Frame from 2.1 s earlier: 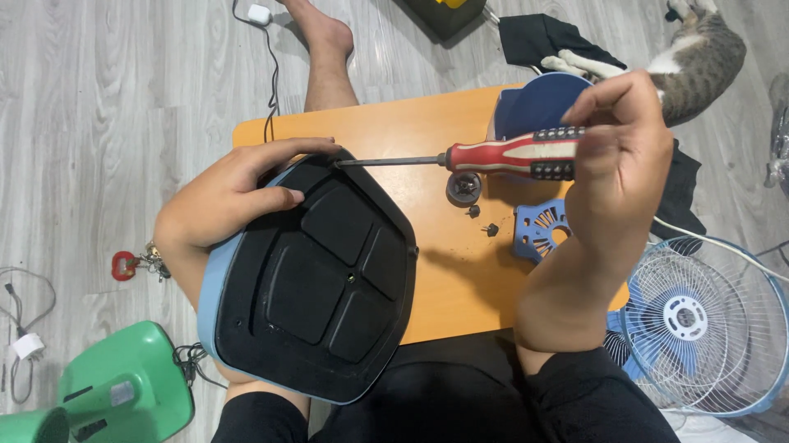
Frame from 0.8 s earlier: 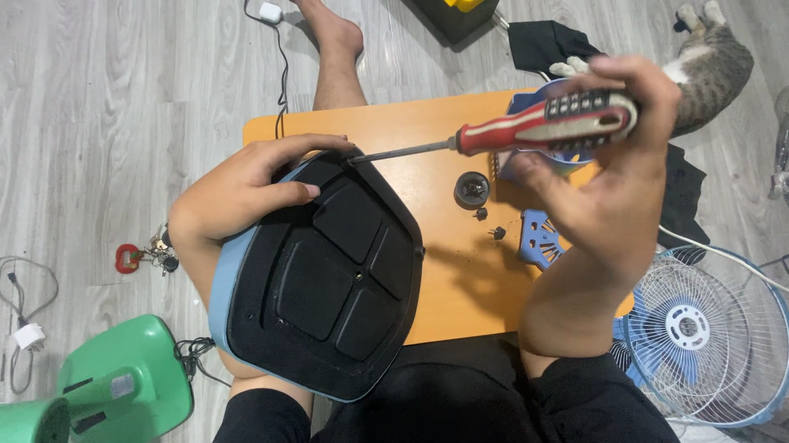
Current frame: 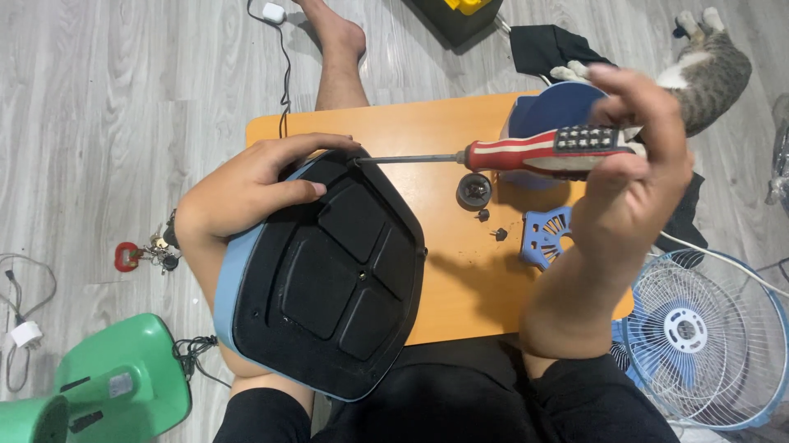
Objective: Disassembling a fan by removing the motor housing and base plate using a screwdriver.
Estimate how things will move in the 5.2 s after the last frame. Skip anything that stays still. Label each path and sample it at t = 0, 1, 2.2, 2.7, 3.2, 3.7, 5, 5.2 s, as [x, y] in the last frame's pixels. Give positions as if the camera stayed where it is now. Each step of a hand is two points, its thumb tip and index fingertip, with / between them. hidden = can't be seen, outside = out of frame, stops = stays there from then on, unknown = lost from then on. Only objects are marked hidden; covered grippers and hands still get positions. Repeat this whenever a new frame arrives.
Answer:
screwdriver with stars-and-stripes handle: [505, 155] [510, 151] [509, 143] [510, 136] [528, 132] [522, 122] [368, 160] [382, 164]
small black rubber foot with screw: [354, 161] [354, 161] [354, 161] [354, 161] [354, 161] [334, 157] [337, 151] [350, 160]
left hand: [311, 193]/[353, 150] [310, 192]/[353, 150] [315, 191]/[353, 150] [316, 194]/[353, 150] [324, 195]/[353, 146] [334, 176]/[357, 148] [328, 168]/[339, 179] [336, 176]/[358, 167]
right hand: [630, 174]/[599, 71] [563, 185]/[664, 107] [538, 141]/[587, 96] [546, 141]/[673, 87] [595, 123]/[713, 82] [601, 115]/[694, 79] [328, 170]/[336, 138] [345, 175]/[358, 162]

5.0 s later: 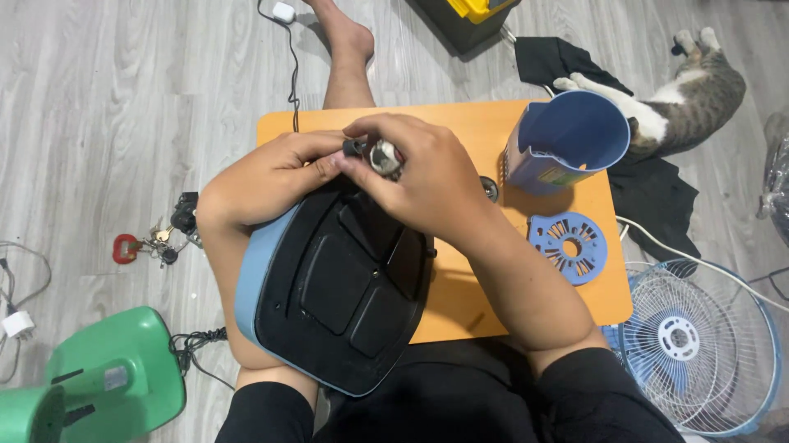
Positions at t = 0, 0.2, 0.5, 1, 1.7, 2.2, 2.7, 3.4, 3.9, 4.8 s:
screwdriver with stars-and-stripes handle: [385, 158] [397, 162] [484, 227] [483, 235] [422, 199] [389, 169] [354, 189] [404, 197] [427, 227] [527, 266]
blue fan body with base and motor: [335, 271] [336, 275] [329, 264] [331, 264] [333, 263] [330, 262] [328, 272] [313, 280] [314, 293] [359, 286]
small black rubber foot with screw: [353, 148] [367, 156] hidden hidden hidden hidden hidden hidden hidden hidden
left hand: [342, 164]/[351, 176] [350, 172]/[370, 165] [341, 170]/[335, 186] [337, 178]/[332, 192] [327, 186]/[342, 176] [279, 213]/[299, 187] [273, 302]/[263, 290] [245, 289]/[252, 276] [252, 269]/[270, 265] [293, 254]/[291, 227]
right hand: [345, 165]/[354, 134] [361, 171]/[373, 158] [472, 233]/[475, 221] [466, 240]/[482, 200] [393, 224]/[384, 170] [371, 212]/[361, 159] [359, 230]/[322, 172] [334, 236]/[289, 219] [346, 285]/[292, 260] [432, 306]/[392, 279]

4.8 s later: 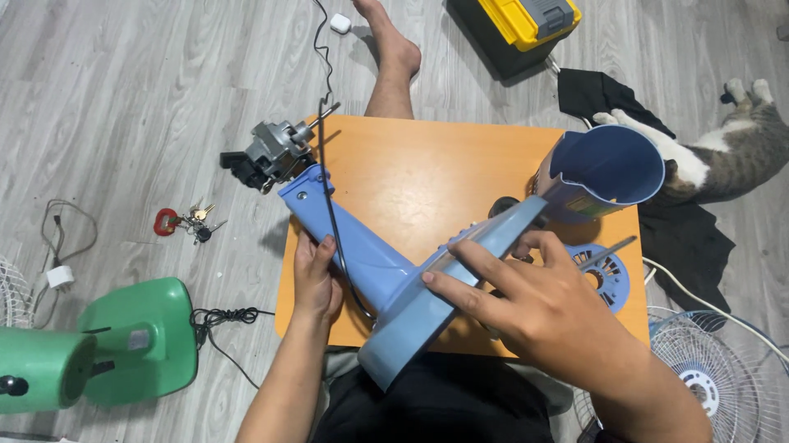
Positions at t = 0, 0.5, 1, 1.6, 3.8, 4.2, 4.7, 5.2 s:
screwdriver with stars-and-stripes handle: [561, 276] [579, 302] [530, 336] [674, 385] hidden hidden outside [757, 341]
blue fan body with base and motor: [388, 277] [401, 279] [428, 279] [498, 287] [535, 281] [520, 286] [509, 286] [495, 285]
left hand: [329, 239]/[329, 215] [350, 238]/[349, 211] [377, 233]/[352, 255] [519, 321]/[595, 230] [544, 324]/[618, 236] [534, 322]/[610, 235] [517, 322]/[605, 234] [507, 318]/[601, 232]
right hand: [461, 303]/[426, 270] [479, 314]/[444, 277] [504, 326]/[468, 279] [694, 399]/[685, 354] unknown

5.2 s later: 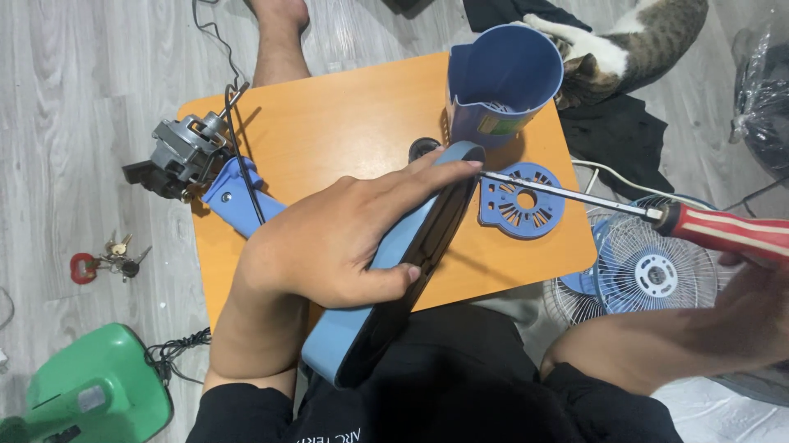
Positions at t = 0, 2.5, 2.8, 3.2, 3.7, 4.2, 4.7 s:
screwdriver with stars-and-stripes handle: [684, 223] [667, 214] [680, 231] [668, 218] [682, 228] [681, 249] [684, 247]
right hand: outside/[774, 242] outside/[780, 213] [758, 294]/[778, 263] [756, 257]/[774, 226] [765, 272]/[772, 242] [727, 315]/[762, 255] [740, 317]/outside

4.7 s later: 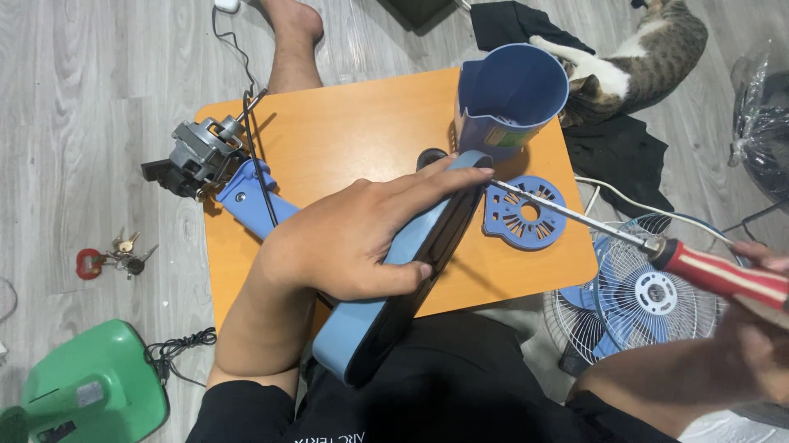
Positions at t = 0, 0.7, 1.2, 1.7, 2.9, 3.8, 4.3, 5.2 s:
screwdriver with stars-and-stripes handle: [681, 260] [677, 242] [679, 251] [732, 300] [533, 207] [539, 218] [550, 199] [506, 276]
small black rubber foot with screw: [489, 181] [489, 181] [489, 181] [489, 181] [496, 180] [497, 181] [519, 193] hidden
left hand: [409, 283]/[475, 172] [409, 286]/[476, 172] [409, 281]/[477, 173] [414, 280]/[480, 171] [420, 275]/[489, 164] [423, 274]/[488, 164] [422, 273]/[487, 162] [447, 249]/[482, 157]
right hand: [736, 329]/[787, 282] [759, 297]/[766, 249] [757, 297]/[778, 255] [776, 365]/[780, 296] [492, 196]/[504, 175] [499, 194]/[512, 189] [525, 202]/[531, 183] [458, 295]/[489, 237]

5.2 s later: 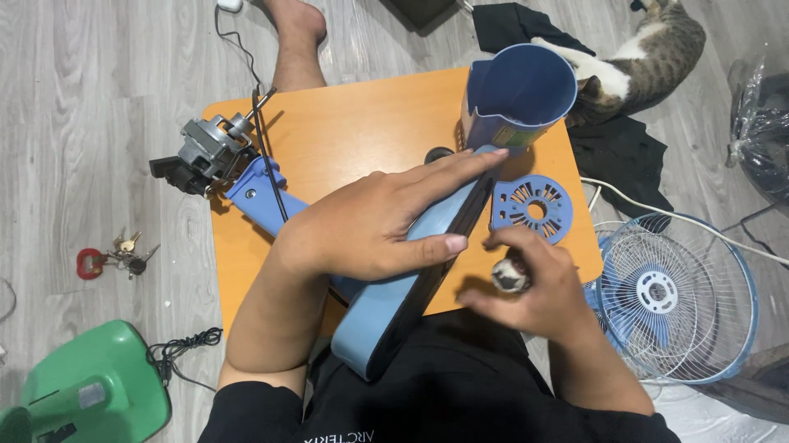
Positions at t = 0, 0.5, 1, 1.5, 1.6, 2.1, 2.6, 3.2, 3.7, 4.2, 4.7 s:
screwdriver with stars-and-stripes handle: [510, 276] [504, 247] [508, 241] [503, 254] [504, 248] [503, 237] [506, 244] [486, 307] [481, 313] [522, 328] [595, 290]
left hand: [460, 247]/[493, 158] [463, 242]/[494, 158] [457, 229]/[490, 158] [454, 227]/[489, 155] [455, 228]/[491, 156] [455, 229]/[489, 155] [454, 229]/[486, 152] [452, 225]/[483, 148] [452, 224]/[483, 149] [455, 226]/[494, 165] [458, 224]/[496, 171]
right hand: [462, 294]/[494, 237] [454, 248]/[489, 194] [460, 247]/[496, 187] [451, 269]/[498, 191] [452, 261]/[499, 185] [455, 252]/[495, 186] [471, 245]/[520, 192] [456, 312]/[455, 267] [453, 317]/[453, 268] [505, 336]/[497, 302] [710, 293]/[686, 277]

